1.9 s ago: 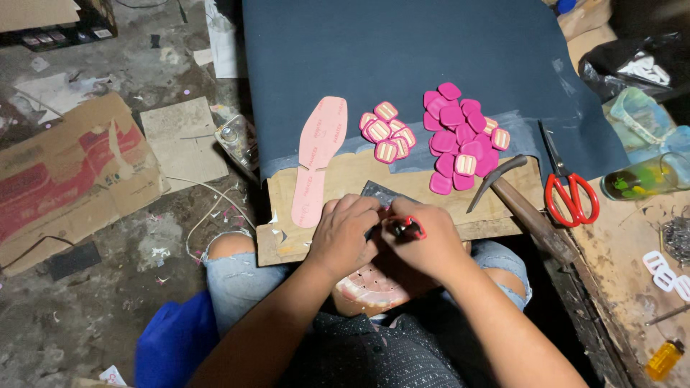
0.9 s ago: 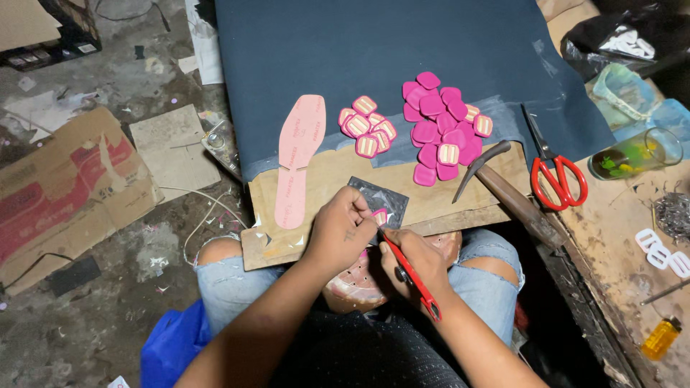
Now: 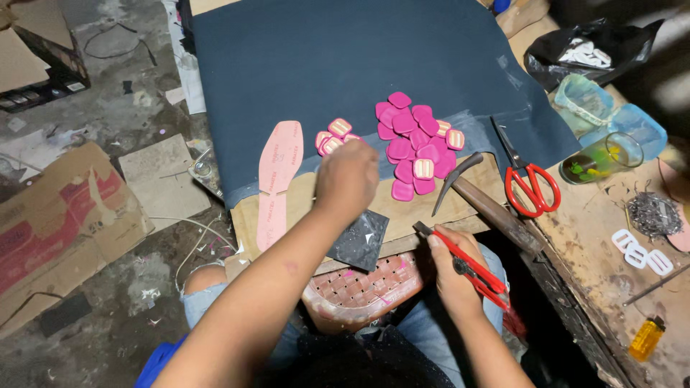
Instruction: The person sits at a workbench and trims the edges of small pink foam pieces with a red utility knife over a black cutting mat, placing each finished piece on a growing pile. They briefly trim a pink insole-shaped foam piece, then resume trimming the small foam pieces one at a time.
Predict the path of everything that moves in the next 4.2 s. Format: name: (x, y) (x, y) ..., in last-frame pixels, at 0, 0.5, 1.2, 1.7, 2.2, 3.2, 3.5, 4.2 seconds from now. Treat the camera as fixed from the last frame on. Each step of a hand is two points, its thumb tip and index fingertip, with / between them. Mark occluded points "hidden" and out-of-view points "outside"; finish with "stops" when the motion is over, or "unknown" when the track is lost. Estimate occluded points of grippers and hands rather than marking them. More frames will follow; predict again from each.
red utility knife: (466, 265) (459, 267) (467, 259) (446, 256) (403, 251) (401, 277) (378, 279) (383, 260)
small pink foam square: (352, 203) (345, 172) stops
small pink foam square: (405, 170) (406, 176) (365, 201) (349, 228) (349, 230) (352, 226) stops
left hand: (371, 164)/(372, 154) (401, 180)/(395, 159) (354, 207)/(356, 201) (346, 245)/(343, 233) stops
right hand: (434, 242)/(437, 232) (423, 246)/(432, 240) (430, 242)/(438, 234) (413, 239)/(416, 224) (373, 238)/(376, 222) (367, 254)/(374, 237) (352, 256)/(355, 238) (359, 251)/(357, 235)

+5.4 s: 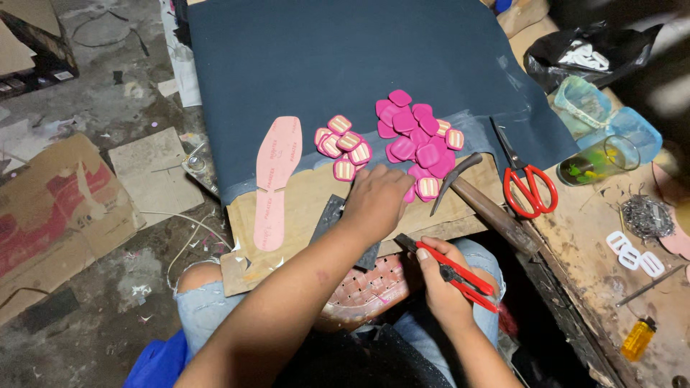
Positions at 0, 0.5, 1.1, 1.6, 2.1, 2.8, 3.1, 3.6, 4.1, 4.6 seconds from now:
red utility knife: (451, 272) (445, 264) (406, 249) (405, 254) (402, 258) (411, 238) (390, 279) (379, 284) (381, 265) (406, 276)
small pink foam square: (409, 195) (352, 231) (352, 230) (353, 230) (352, 230) (353, 228) (354, 227) (354, 226) (353, 227) (356, 231)
left hand: (401, 201)/(411, 183) (340, 232)/(352, 222) (350, 245)/(346, 232) (351, 245)/(347, 232) (352, 246)/(348, 233) (354, 241)/(347, 231) (350, 243)/(347, 236) (348, 246)/(346, 237) (351, 247)/(350, 236) (352, 237)/(347, 225)
right hand: (423, 254)/(426, 241) (417, 248)/(418, 235) (375, 237)/(379, 223) (374, 240)/(377, 225) (371, 241)/(375, 225) (376, 229)/(376, 218) (361, 255)/(367, 237) (353, 255)/(356, 239) (364, 258)/(361, 237) (376, 260)/(380, 241)

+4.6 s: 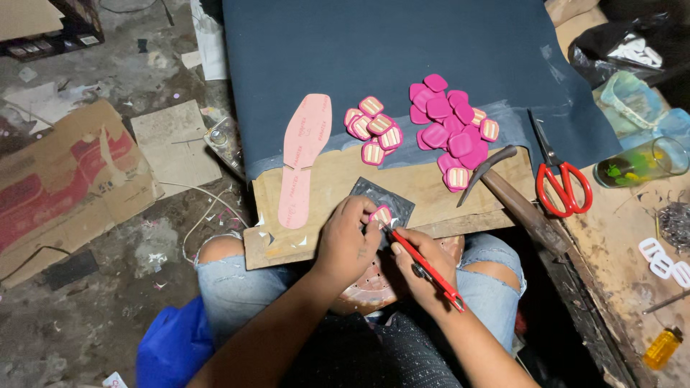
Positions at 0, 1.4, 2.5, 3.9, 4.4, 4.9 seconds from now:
red utility knife: (425, 266) (447, 249) (436, 247) (424, 238) (402, 273) (396, 279)
small pink foam square: (381, 217) (381, 118) stops
small pink foam square: (436, 135) hidden (370, 220) stops
left hand: (373, 223)/(370, 210) (429, 141)/(432, 139) (365, 232)/(362, 221) stops
right hand: (396, 248)/(401, 229) (425, 227)/(428, 214) (409, 231)/(409, 217) (388, 227)/(389, 222) (373, 246)/(381, 229) (369, 250)/(374, 229)

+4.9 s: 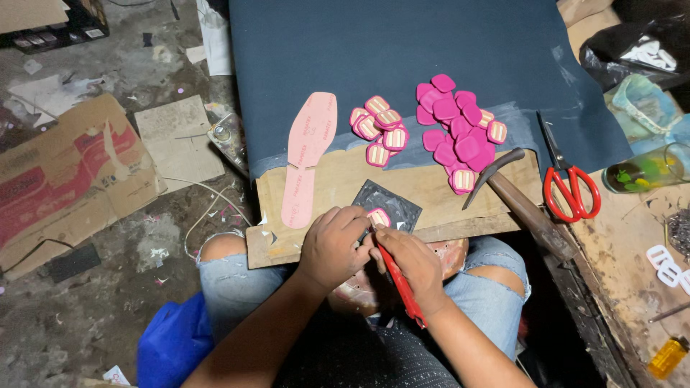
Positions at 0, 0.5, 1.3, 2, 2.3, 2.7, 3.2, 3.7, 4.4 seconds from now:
red utility knife: (399, 280) (399, 280) (404, 264) (428, 268) (419, 273) (439, 277) (458, 242) (448, 253) (443, 240)
small pink foam square: (378, 219) (378, 219) (378, 218) (381, 219) (382, 220) (382, 217) (386, 187) (391, 154) (391, 154)
small pink foam square: (464, 180) (464, 180) (464, 180) (464, 180) (464, 180) (464, 180) (464, 180) (463, 181) (380, 209)
left hand: (369, 236)/(367, 224) (369, 237)/(367, 223) (368, 238)/(366, 228) (374, 228)/(368, 210) (374, 227)/(369, 221) (372, 226)/(372, 212) (378, 145)/(373, 134) (447, 188)/(456, 171) (377, 210)/(372, 195)
right hand: (373, 250)/(378, 229) (373, 250)/(378, 234) (379, 241)/(382, 226) (398, 252)/(403, 232) (390, 251)/(395, 234) (407, 249)/(412, 232) (436, 221)/(439, 209) (423, 228)/(428, 215) (416, 222)/(417, 208)

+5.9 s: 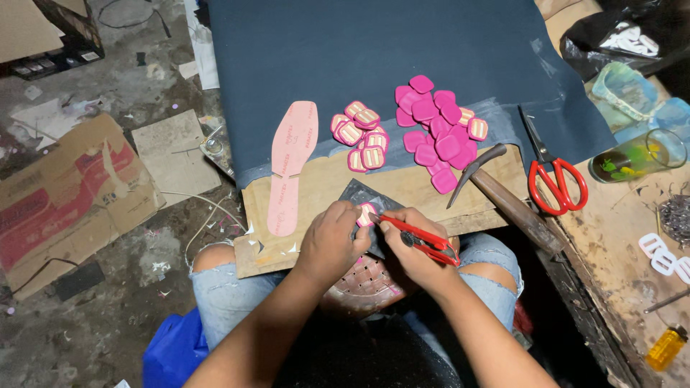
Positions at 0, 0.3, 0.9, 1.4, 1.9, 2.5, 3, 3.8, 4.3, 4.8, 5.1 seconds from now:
red utility knife: (418, 237) (424, 240) (415, 256) (400, 261) (416, 248) (410, 265) (415, 260) (464, 264) (465, 267) (441, 253) (428, 248)
small pink foam square: (365, 213) (368, 211) (371, 215) (371, 213) (372, 214) (374, 218) (375, 217) (373, 170) (371, 138) stops
small pink foam square: (426, 155) (426, 155) (426, 155) (426, 155) (426, 155) (426, 155) (426, 155) (426, 155) (424, 162) (365, 213) (371, 216)
left hand: (364, 230)/(358, 215) (362, 224)/(357, 212) (369, 226)/(361, 213) (368, 230)/(361, 220) (364, 224)/(359, 205) (364, 215)/(364, 216) (364, 216)/(365, 219) (368, 125)/(375, 116) (414, 165)/(419, 156) (357, 221)/(361, 203) (362, 214)/(360, 211)
right hand: (385, 225)/(387, 217) (391, 226)/(395, 214) (387, 239)/(392, 222) (374, 235)/(379, 219) (384, 229)/(390, 214) (382, 245)/(387, 227) (387, 244)/(387, 230) (438, 243)/(441, 231) (438, 247)/(442, 234) (411, 235)/(416, 222) (402, 231)/(404, 217)

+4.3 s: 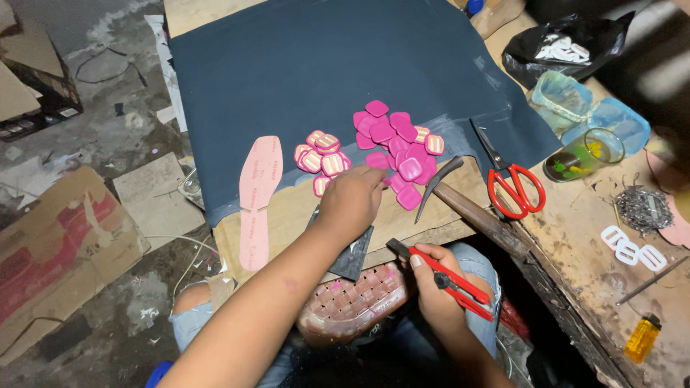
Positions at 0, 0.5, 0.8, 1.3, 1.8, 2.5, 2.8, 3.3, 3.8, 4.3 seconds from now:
red utility knife: (444, 278) (418, 267) (405, 263) (397, 262) (392, 260) (396, 270) (398, 265) (403, 264) (388, 272) (397, 262)
small pink foam square: (387, 181) (335, 237) (343, 239) stops
left hand: (380, 185)/(384, 175) (332, 245)/(334, 227) (337, 237)/(335, 234) (338, 238)/(337, 233) (340, 238)/(337, 235) (337, 240)/(337, 237) (343, 237)/(339, 232) stops
right hand: (416, 261)/(419, 247) (387, 252)/(391, 238) (377, 250)/(379, 236) (368, 249)/(371, 235) (360, 249)/(366, 236) (365, 258)/(372, 240) (370, 253)/(375, 237) (375, 252)/(376, 236) (361, 256)/(364, 240) (367, 251)/(371, 238)

